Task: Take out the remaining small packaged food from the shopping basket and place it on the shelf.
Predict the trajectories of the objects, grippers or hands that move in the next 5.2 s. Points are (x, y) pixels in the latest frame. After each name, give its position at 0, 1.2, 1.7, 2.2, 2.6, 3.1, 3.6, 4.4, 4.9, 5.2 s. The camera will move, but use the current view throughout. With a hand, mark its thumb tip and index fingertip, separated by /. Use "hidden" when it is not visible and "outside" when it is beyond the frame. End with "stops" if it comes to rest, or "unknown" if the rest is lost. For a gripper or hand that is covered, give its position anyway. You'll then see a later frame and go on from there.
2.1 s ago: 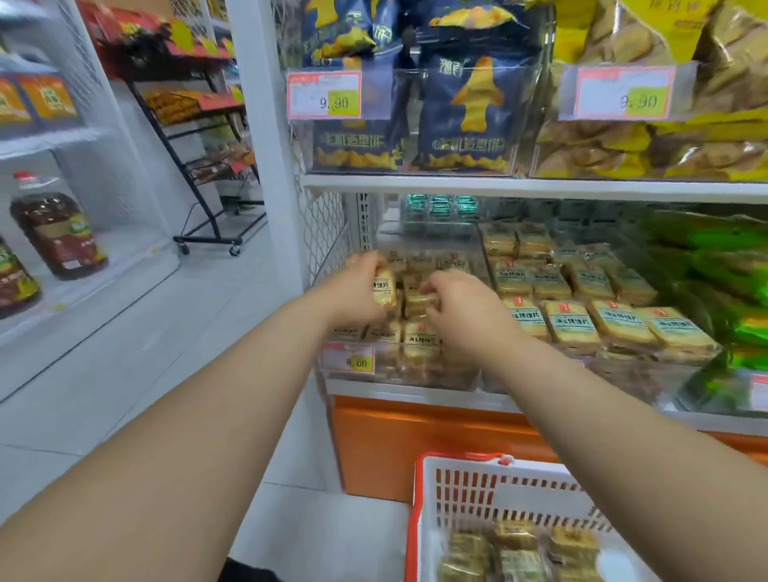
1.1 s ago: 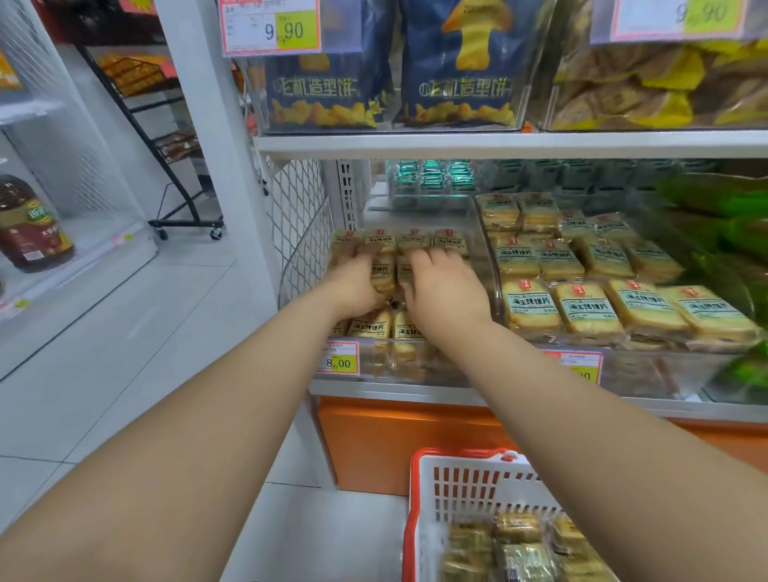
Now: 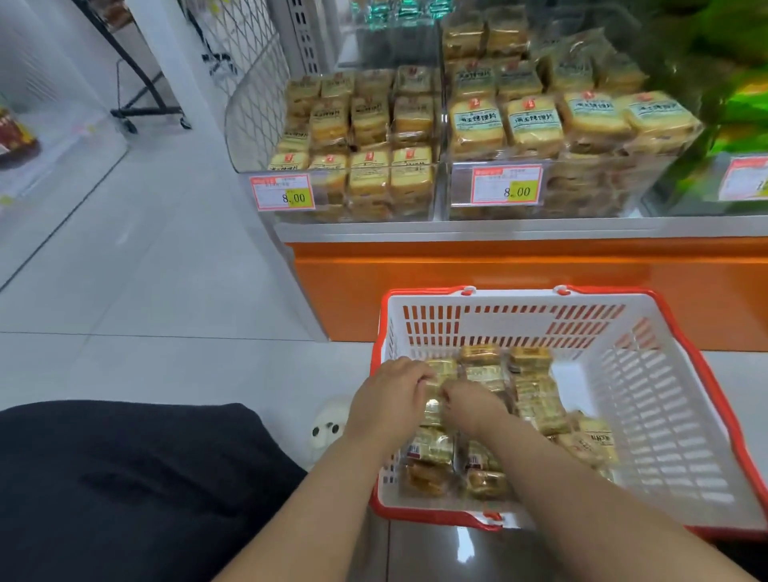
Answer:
small wrapped cracker pack: (434, 406) (455, 326) (385, 281) (282, 89) (290, 124) stops
small wrapped cracker pack: hidden hidden hidden hidden hidden hidden hidden (421, 440) (450, 373) (424, 355)
left hand: (424, 374)/(434, 365) (438, 331)/(437, 318) (373, 267)/(382, 268) (262, 175)/(259, 152) (275, 180)/(269, 158) (278, 179)/(271, 154) (416, 365)/(419, 342) (417, 381)/(420, 370) (433, 361)/(422, 352) (417, 351)/(404, 331)
right hand: (450, 405)/(441, 401) (468, 319)/(441, 321) (372, 320)/(386, 261) (276, 124)/(290, 71) (284, 142)/(277, 106) (284, 124)/(289, 86) (449, 376)/(450, 373) (430, 443)/(427, 421) (455, 354)/(436, 363) (457, 316)/(459, 326)

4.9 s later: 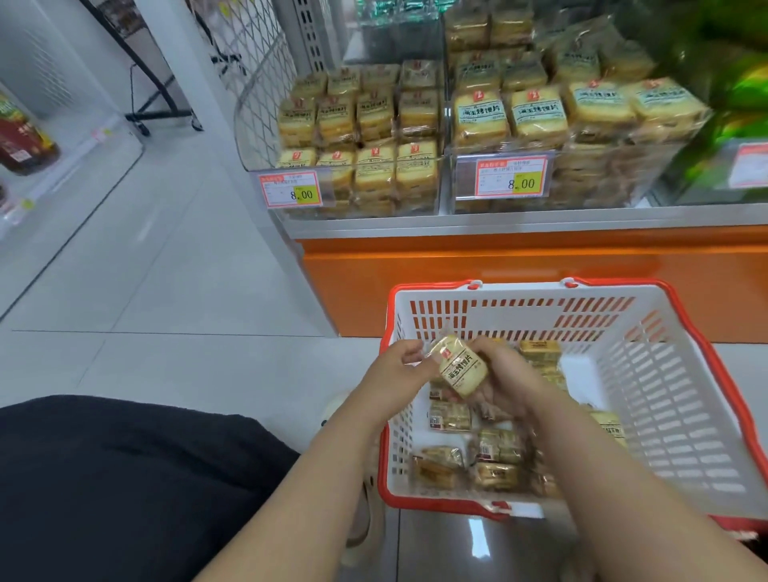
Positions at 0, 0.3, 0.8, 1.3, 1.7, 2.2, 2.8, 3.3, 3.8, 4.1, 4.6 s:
small wrapped cracker pack: (457, 365) (431, 346) (379, 285) (281, 129) (280, 151) stops
small wrapped cracker pack: (437, 473) (437, 473) (437, 473) (437, 473) (437, 473) (437, 473) (437, 473) (435, 469) (450, 408) (449, 396) (407, 313)
left hand: (440, 352)/(429, 343) (423, 342)/(411, 323) (373, 251)/(364, 264) (245, 161)/(252, 132) (251, 181)/(253, 159) (281, 210)/(280, 181) (422, 379)/(420, 358) (434, 386)/(435, 379) (438, 384)/(432, 370) (456, 376)/(440, 354) (424, 298)/(414, 306)
right hand: (462, 345)/(443, 355) (462, 307)/(465, 317) (380, 323)/(388, 268) (285, 152)/(286, 108) (287, 164)/(278, 148) (306, 169)/(294, 157) (466, 440)/(464, 423) (427, 485)/(447, 477) (443, 384)/(437, 396) (461, 383)/(447, 388) (396, 363)/(413, 301)

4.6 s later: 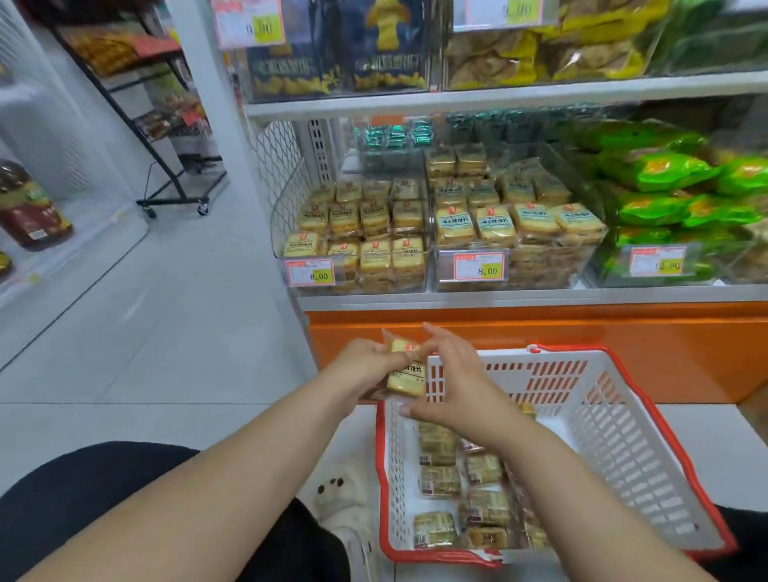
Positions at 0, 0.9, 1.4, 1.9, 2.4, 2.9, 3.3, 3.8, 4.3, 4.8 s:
small wrapped cracker pack: (406, 368) (340, 233) (332, 242) stops
small wrapped cracker pack: hidden hidden hidden hidden (526, 457) (509, 441) (494, 427) (439, 320) (371, 211) (376, 243)
left hand: (418, 355)/(411, 363) (310, 283)/(304, 241) (308, 284)/(304, 239) (376, 332)/(375, 312) (458, 465)/(462, 456) (479, 442)/(477, 418) (491, 435)/(480, 420) (447, 358)/(440, 273) (379, 239)/(372, 186) (376, 246)/(388, 229)
right hand: (399, 407)/(412, 357) (342, 248)/(332, 221) (337, 248)/(328, 235) (417, 345)/(413, 343) (531, 460)/(543, 446) (500, 430)/(509, 436) (497, 387)/(483, 412) (441, 319)/(459, 306) (405, 251)/(400, 241) (407, 266)/(397, 245)

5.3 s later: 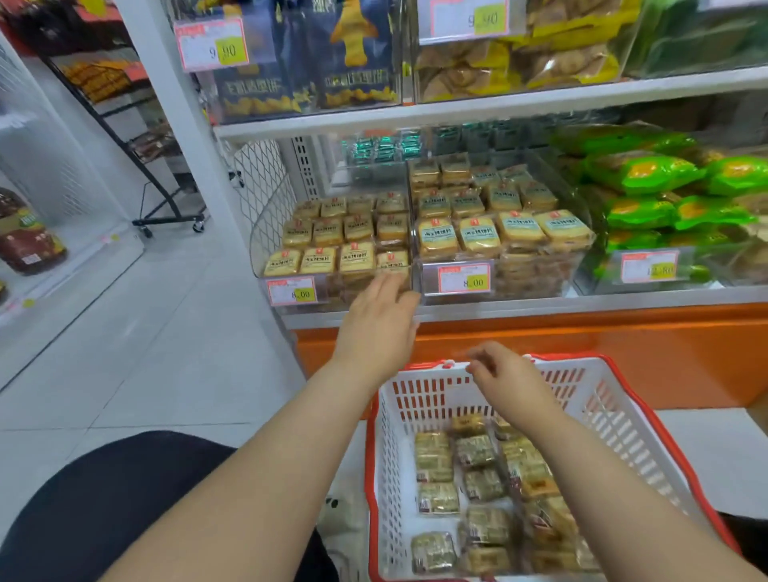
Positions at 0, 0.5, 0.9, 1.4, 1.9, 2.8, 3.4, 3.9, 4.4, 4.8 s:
small wrapped cracker pack: (523, 458) (523, 458) (516, 453) (484, 450) (468, 400) (396, 226) (397, 251) (391, 254) stops
left hand: (416, 318)/(416, 290) (497, 507)/(494, 493) (485, 488)/(484, 479) (489, 476)/(469, 427) (496, 427)/(442, 358) (402, 246)/(390, 209) (406, 254)/(404, 235) (434, 306)/(437, 275) (467, 495)/(470, 486) (456, 483)/(451, 466)
right hand: (471, 360)/(467, 351) (552, 480)/(556, 476) (496, 462)/(534, 440) (491, 430)/(484, 445) (470, 403)/(472, 401) (456, 270)/(453, 280) (447, 302)/(450, 318) (489, 364)/(493, 375) (495, 502)/(490, 503) (473, 552)/(473, 510)

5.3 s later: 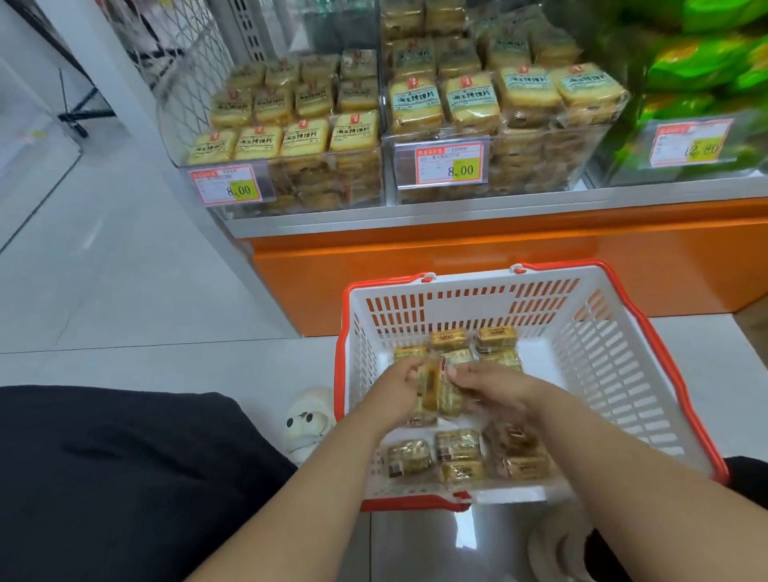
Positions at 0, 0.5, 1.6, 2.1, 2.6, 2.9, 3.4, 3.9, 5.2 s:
small wrapped cracker pack: (439, 386) (412, 318) (351, 53) (354, 43) stops
small wrapped cracker pack: (453, 360) (453, 360) (453, 360) (453, 360) (453, 360) (453, 360) (450, 366) (438, 360) (300, 60)
left hand: (416, 368)/(426, 354) (421, 366)/(415, 268) (350, 67)/(356, 32) (355, 68)/(338, 24) (370, 244)/(377, 209) (412, 370)/(410, 349) (419, 376)/(418, 349) (426, 379)/(411, 330) (293, 84)/(281, 46)
right hand: (443, 373)/(441, 389) (428, 299)/(400, 309) (384, 128)/(377, 100) (387, 130)/(377, 101) (407, 286)/(395, 260) (458, 372)/(457, 370) (453, 371)/(443, 350) (444, 340)/(427, 355) (360, 111)/(366, 93)

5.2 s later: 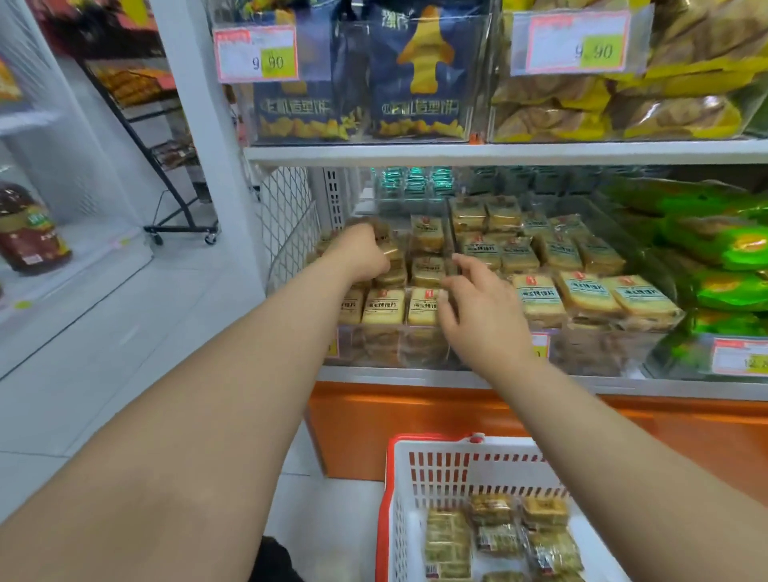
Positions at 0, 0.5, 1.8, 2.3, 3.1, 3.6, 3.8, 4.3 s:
small wrapped cracker pack: (491, 506) (491, 506) (491, 506) (486, 503) (501, 531) (497, 516) (469, 454) (366, 262)
left hand: (382, 264)/(375, 234) (376, 239)/(390, 222) (448, 528)/(458, 519) (459, 556)/(460, 538) outside/(479, 477) (524, 569)/(489, 448) (480, 499)/(473, 390) (376, 288)/(359, 237)
right hand: (442, 297)/(445, 281) (447, 300)/(441, 295) (523, 521)/(515, 520) (499, 520)/(485, 487) (497, 517)/(473, 526) (496, 502)/(488, 510) (481, 444)/(461, 456) (437, 286)/(433, 267)

